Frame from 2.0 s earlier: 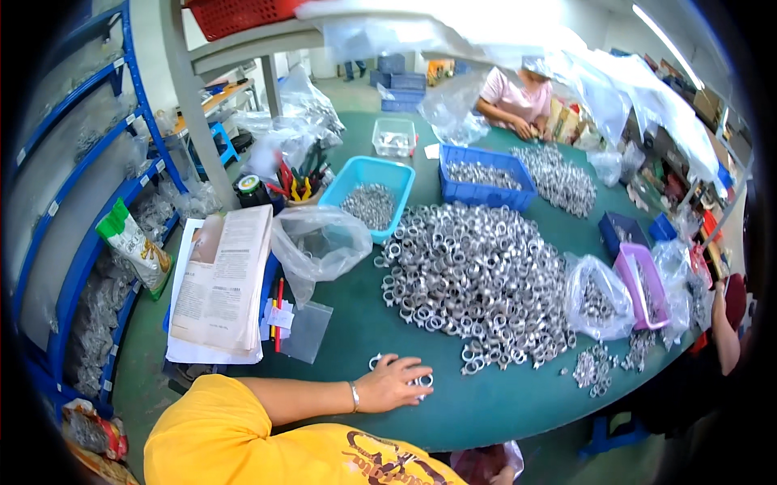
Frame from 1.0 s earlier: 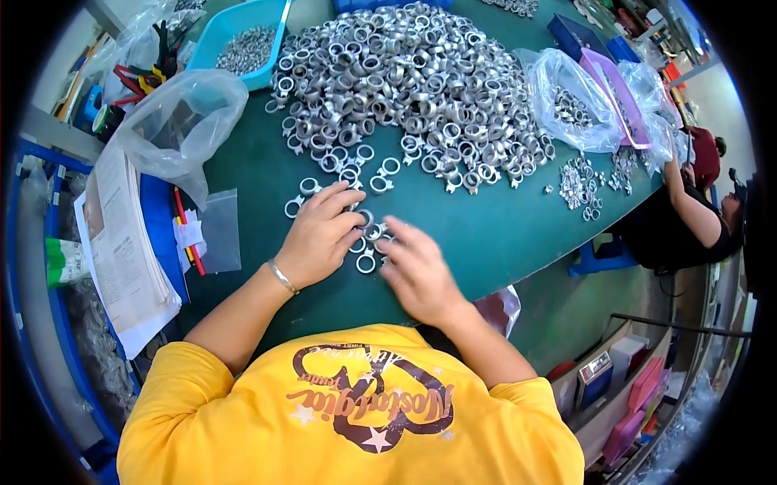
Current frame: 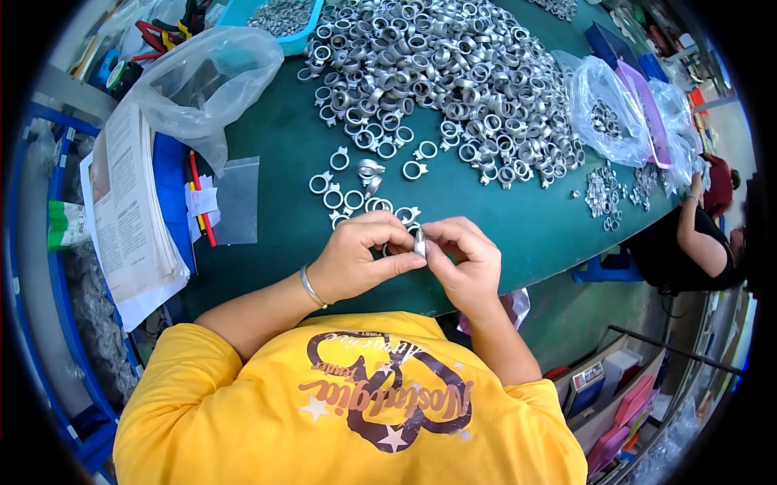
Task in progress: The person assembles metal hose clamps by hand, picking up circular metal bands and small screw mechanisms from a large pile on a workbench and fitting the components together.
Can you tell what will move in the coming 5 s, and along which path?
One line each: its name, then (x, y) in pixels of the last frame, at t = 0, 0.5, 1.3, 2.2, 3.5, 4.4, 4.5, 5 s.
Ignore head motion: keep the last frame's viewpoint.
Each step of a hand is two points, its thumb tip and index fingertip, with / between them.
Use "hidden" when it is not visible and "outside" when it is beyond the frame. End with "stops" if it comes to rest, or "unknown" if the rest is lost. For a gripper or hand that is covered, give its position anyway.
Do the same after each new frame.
left hand: (416, 262)/(414, 248) (412, 269)/(413, 259) (410, 268)/(413, 259) (363, 223)/(365, 209) (393, 269)/(396, 258) (388, 246)/(394, 234) stops
right hand: (430, 243)/(426, 229) (439, 239)/(420, 231) (437, 244)/(419, 240) (595, 133)/(584, 127) (401, 270)/(407, 237) (408, 262)/(420, 237) (409, 262)/(420, 238) (412, 263)/(419, 246)

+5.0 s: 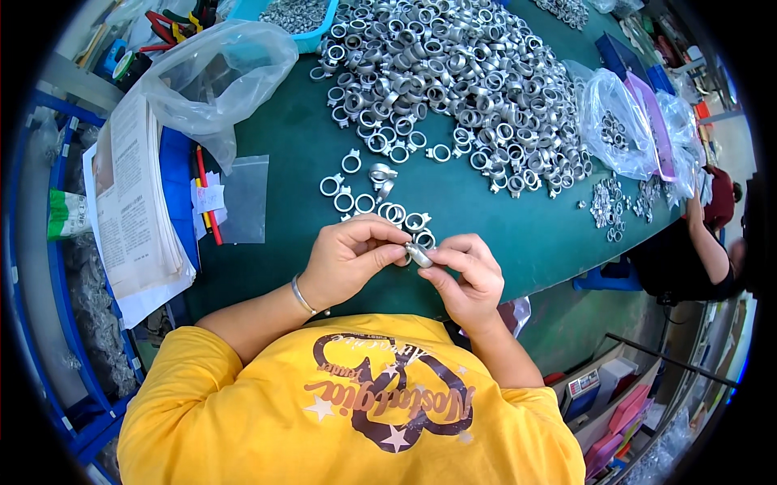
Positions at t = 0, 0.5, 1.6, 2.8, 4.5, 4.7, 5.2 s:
silver metal clamp ring: (418, 255) (422, 253) (420, 258) (362, 247) hidden hidden hidden
silver metal clamp ring: hidden hidden hidden hidden (392, 191) (384, 233) (393, 239)
left hand: (397, 250)/(406, 239) (397, 245)/(405, 238) (397, 249)/(404, 242) (389, 251)/(392, 247) (359, 225)/(369, 223) (377, 242)/(381, 238) (385, 260)/(385, 249)
right hand: (421, 269)/(430, 253) (419, 269)/(444, 241) (419, 273)/(446, 252) (394, 261)/(401, 248) (397, 204)/(399, 191) (393, 242)/(390, 234) (399, 256)/(395, 230)

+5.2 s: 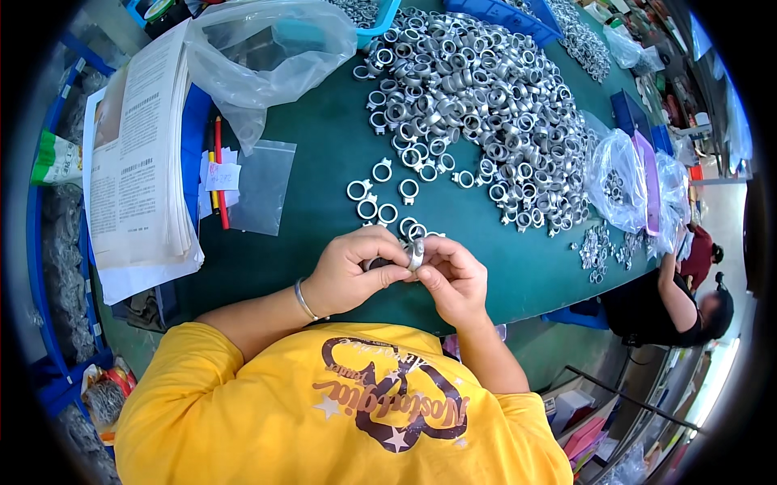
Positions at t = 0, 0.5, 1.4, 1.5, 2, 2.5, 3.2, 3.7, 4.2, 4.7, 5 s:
silver metal clamp ring: (415, 255) (412, 261) (381, 253) (384, 257) hidden hidden hidden hidden hidden hidden hidden
silver metal clamp ring: (409, 189) (409, 189) (409, 189) (409, 189) (416, 229) (409, 247) (410, 251) (413, 258) (411, 257) (415, 254) (421, 253)
handful of silver clamp rings: (376, 263) (372, 262) (367, 254) (369, 254) (369, 248) (367, 256) stops
left hand: (404, 273)/(407, 263) (405, 277)/(403, 260) (385, 232)/(396, 227) (387, 236)/(392, 231) (401, 252)/(399, 236) (400, 258)/(404, 248) stops
right hand: (417, 271)/(418, 245) (413, 273)/(421, 249) (428, 225)/(428, 219) (429, 197)/(425, 185) (422, 227)/(421, 216) (419, 255)/(420, 240) (421, 261)/(420, 248) (418, 267)/(419, 254) (410, 273)/(413, 261) (423, 264)/(413, 257) (440, 256)/(421, 252)

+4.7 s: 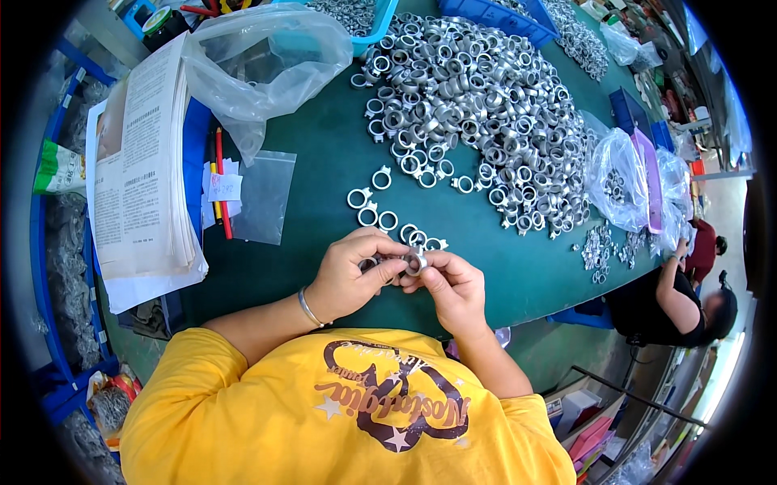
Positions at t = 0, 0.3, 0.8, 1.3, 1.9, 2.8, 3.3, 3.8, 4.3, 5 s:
silver metal clamp ring: (415, 261) (421, 260) (417, 263) (416, 260) (418, 274) (440, 273) hidden hidden hidden hidden
silver metal clamp ring: hidden hidden hidden hidden hidden hidden (438, 259) (428, 291) (431, 301) (425, 298)
handful of silver clamp rings: (369, 264) (369, 267) (368, 266) (369, 267) (368, 268) (366, 269) (384, 288) (386, 295) (385, 304) (383, 301)
left hand: (401, 263)/(406, 253) (402, 267)/(404, 257) (400, 265)/(405, 254) (400, 268)/(401, 265) (408, 288)/(407, 277) (400, 271)/(388, 263) (410, 274)/(406, 272) (418, 304)/(419, 297) (416, 315)/(419, 302) (415, 308)/(416, 297)
right hand: (425, 270)/(414, 264) (441, 261)/(422, 259) (432, 269)/(419, 257) (428, 264)/(416, 251) (421, 269)/(418, 257) (454, 277)/(459, 256) (450, 264)/(454, 258) (437, 292)/(440, 277) (419, 310)/(429, 285) (420, 309)/(430, 290)

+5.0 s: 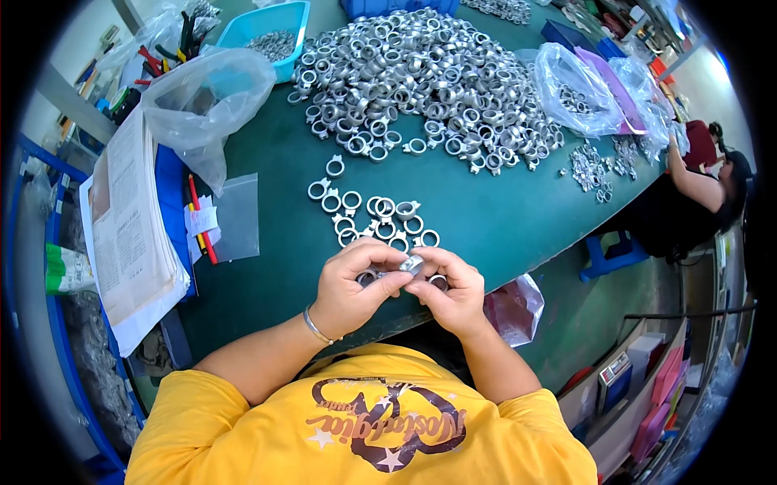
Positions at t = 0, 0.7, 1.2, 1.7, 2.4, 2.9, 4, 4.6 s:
silver metal clamp ring: hidden (426, 239) (434, 244) (419, 275) (424, 284) (406, 286) hidden hidden
silver metal clamp ring: hidden hidden hidden hidden hidden hidden (412, 263) (420, 279)
handful of silver clamp rings: (368, 279) (382, 287) (378, 287) (381, 293) (382, 294) (381, 302) (382, 284) (381, 290)
left hand: (403, 277)/(400, 265) (370, 237)/(408, 255) (391, 267)/(392, 271) (406, 282)/(412, 283) (411, 299)/(412, 290) (396, 271)/(412, 273) (404, 277)/(407, 275) (408, 292)/(406, 284)
right hand: (413, 279)/(414, 255) (478, 163)/(468, 150) (442, 242)/(445, 234) (414, 291)/(434, 274) (438, 262)/(420, 260) (427, 293)/(427, 273) (414, 278)/(418, 270) (431, 273)/(420, 257)

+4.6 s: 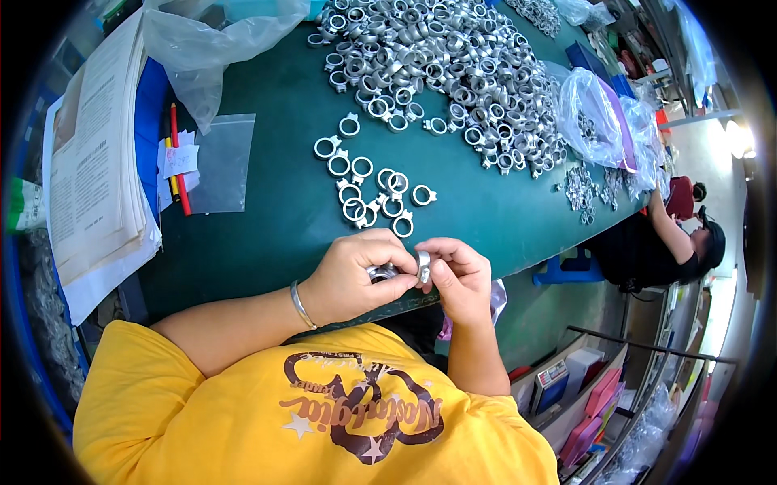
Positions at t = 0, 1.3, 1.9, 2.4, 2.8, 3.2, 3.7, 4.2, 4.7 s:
silver metal clamp ring: (421, 195) (426, 204) (418, 246) (424, 255) (422, 257) hidden hidden hidden hidden
handful of silver clamp rings: (381, 272) (382, 273) (371, 257) (375, 267) (373, 266) (377, 262) (447, 289) (479, 300) hidden
left hand: (409, 279)/(411, 270) (400, 244)/(405, 240) (410, 264)/(414, 255) (410, 276)/(414, 262) (409, 274)/(412, 263) (400, 254)/(406, 235) (406, 264)/(405, 262) (354, 192)/(353, 196) (355, 202)/(351, 175)
right hand: (435, 263)/(426, 243) (432, 216)/(436, 214) (429, 252)/(430, 247) (414, 271)/(428, 237) (415, 266)/(426, 240) (581, 152)/(569, 145) (417, 210)/(379, 206) (496, 287)/(488, 285) (514, 247)/(518, 243)

